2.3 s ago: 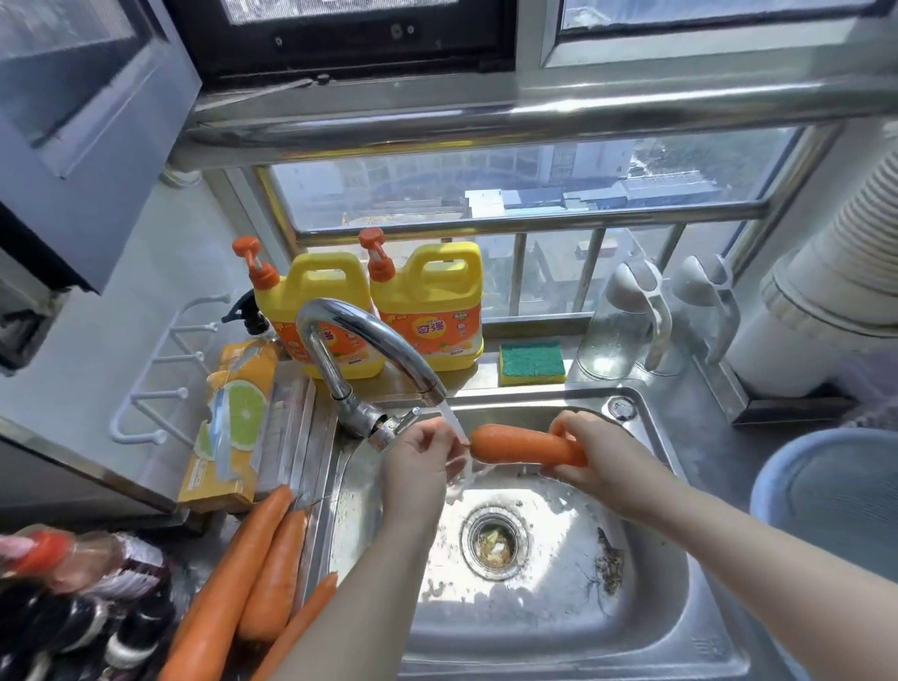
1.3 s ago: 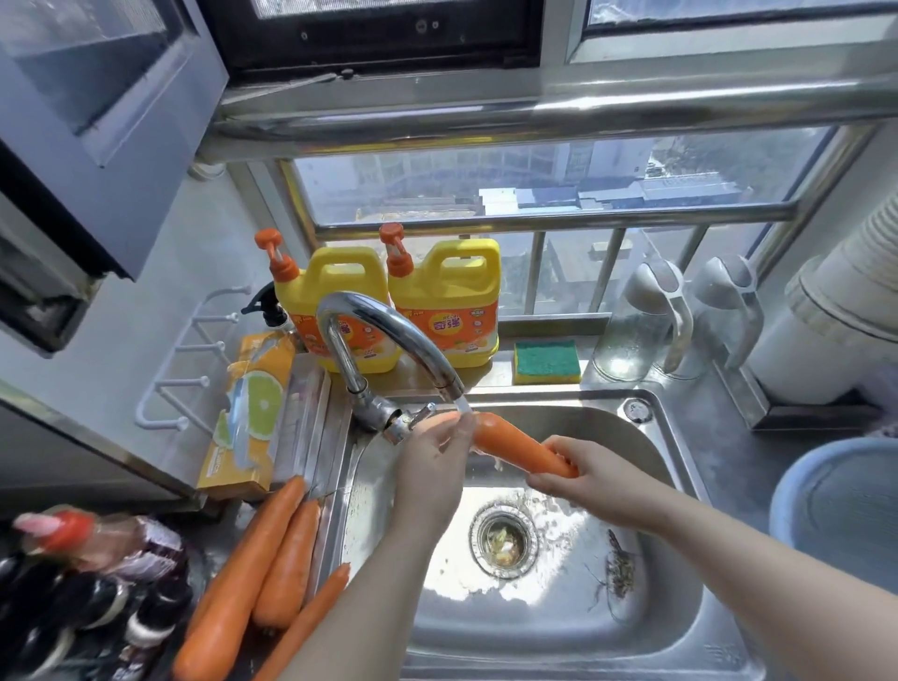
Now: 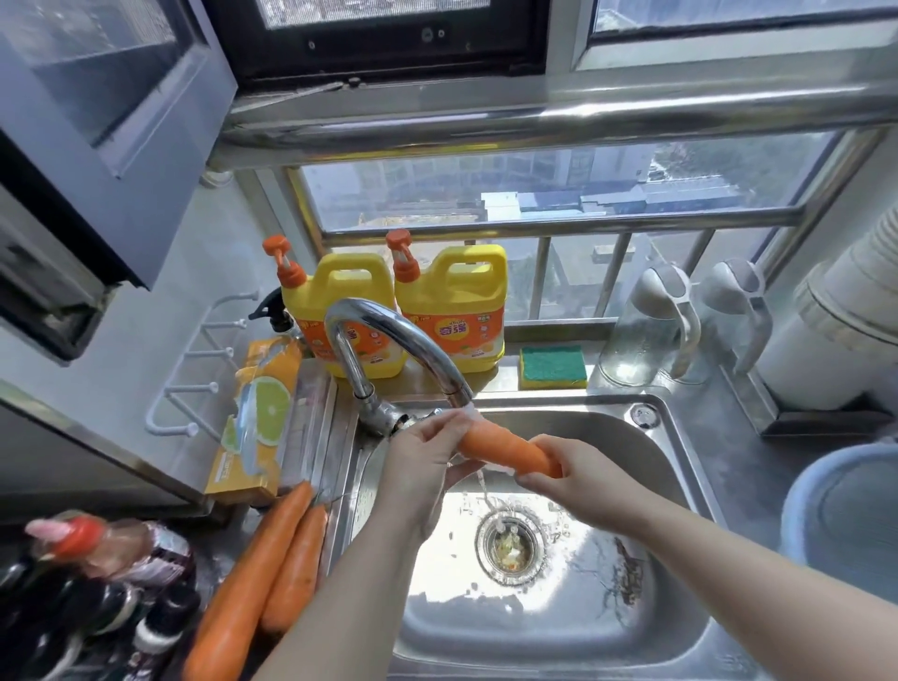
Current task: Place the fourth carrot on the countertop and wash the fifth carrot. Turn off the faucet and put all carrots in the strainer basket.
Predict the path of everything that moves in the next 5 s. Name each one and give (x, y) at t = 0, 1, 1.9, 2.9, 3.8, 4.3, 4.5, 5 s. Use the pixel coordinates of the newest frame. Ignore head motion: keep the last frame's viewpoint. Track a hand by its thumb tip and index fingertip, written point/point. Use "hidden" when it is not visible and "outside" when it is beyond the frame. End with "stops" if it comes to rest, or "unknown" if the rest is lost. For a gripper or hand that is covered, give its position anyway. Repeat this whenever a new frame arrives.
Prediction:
medium orange carrot: (498, 445) (447, 439) (365, 515) (308, 650) (388, 595) (432, 564) (467, 555) hidden
chrome faucet lever: (431, 419) (431, 419) (431, 419) (431, 419) (427, 420) (419, 395) (413, 405) (413, 405)
left hand: (469, 420)/(475, 418) (368, 454)/(389, 450) (373, 535)/(354, 507) outside/(283, 642) (441, 438)/(443, 423) (442, 413)/(434, 399) (440, 474)/(438, 454) (290, 581)/(272, 547)
right hand: (515, 482)/(521, 478) (506, 401)/(495, 404) (451, 470)/(446, 474) (335, 587)/(330, 589) (531, 441)/(520, 452) (513, 459)/(506, 469) (502, 479)/(496, 486) (375, 602)/(378, 611)

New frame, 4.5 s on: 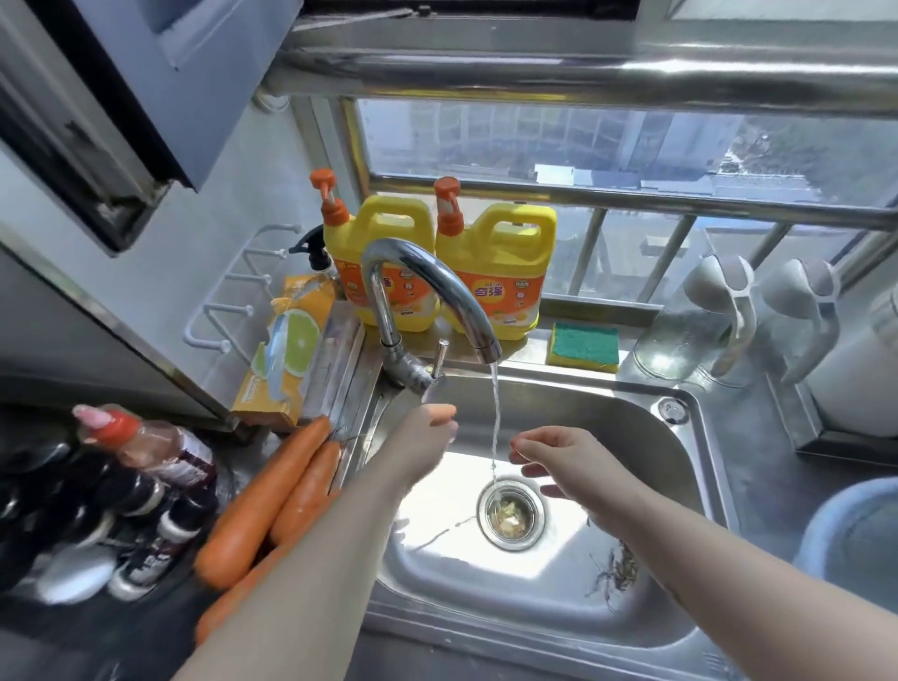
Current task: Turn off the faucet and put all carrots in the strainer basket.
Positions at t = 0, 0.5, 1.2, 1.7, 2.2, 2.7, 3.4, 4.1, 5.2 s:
medium orange carrot: (470, 511) hidden hidden (357, 508) (425, 478) (420, 519) (366, 530) (390, 531) outside
large thick carrot: (261, 503) (261, 503) (261, 503) (261, 503) (261, 503) (288, 462) (306, 469) (314, 518) outside
short orange carrot: (306, 494) (306, 494) (306, 494) (306, 494) (306, 494) (315, 495) (314, 516) (277, 546) outside
slender orange carrot: (253, 583) (253, 583) (238, 584) (202, 564) (279, 517) (314, 543) (262, 545) (290, 530) outside
left hand: (455, 432)/(455, 413) (301, 503)/(288, 469) (338, 581)/(318, 512) (388, 526)/(351, 448) (409, 500)/(354, 412) (328, 495)/(270, 440) (328, 501)/(278, 464) (353, 484)/(336, 476) outside
right hand: (517, 446)/(509, 452) (376, 538)/(378, 546) (320, 522)/(337, 533) (339, 466)/(358, 457) (383, 447)/(387, 460) (368, 471)/(379, 483) (308, 492)/(326, 500) (332, 488)/(340, 507) outside

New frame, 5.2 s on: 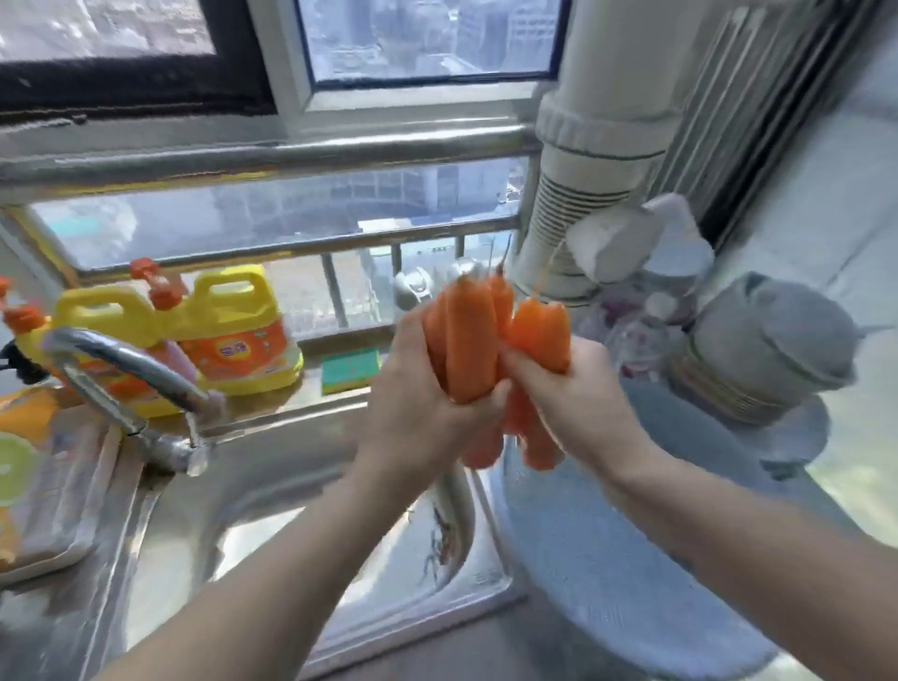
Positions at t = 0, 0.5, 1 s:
medium orange carrot: (544, 379) (681, 536) (666, 529)
large thick carrot: (471, 351) (642, 509) (638, 498)
short orange carrot: (441, 344) (596, 530) (573, 521)
slender orange carrot: (521, 368) (650, 522) (595, 512)
left hand: (512, 395)/(454, 321) (668, 489)/(607, 459) (625, 484)/(557, 450)
right hand: (494, 348)/(508, 379) (622, 480)/(623, 492) (611, 457)/(615, 465)

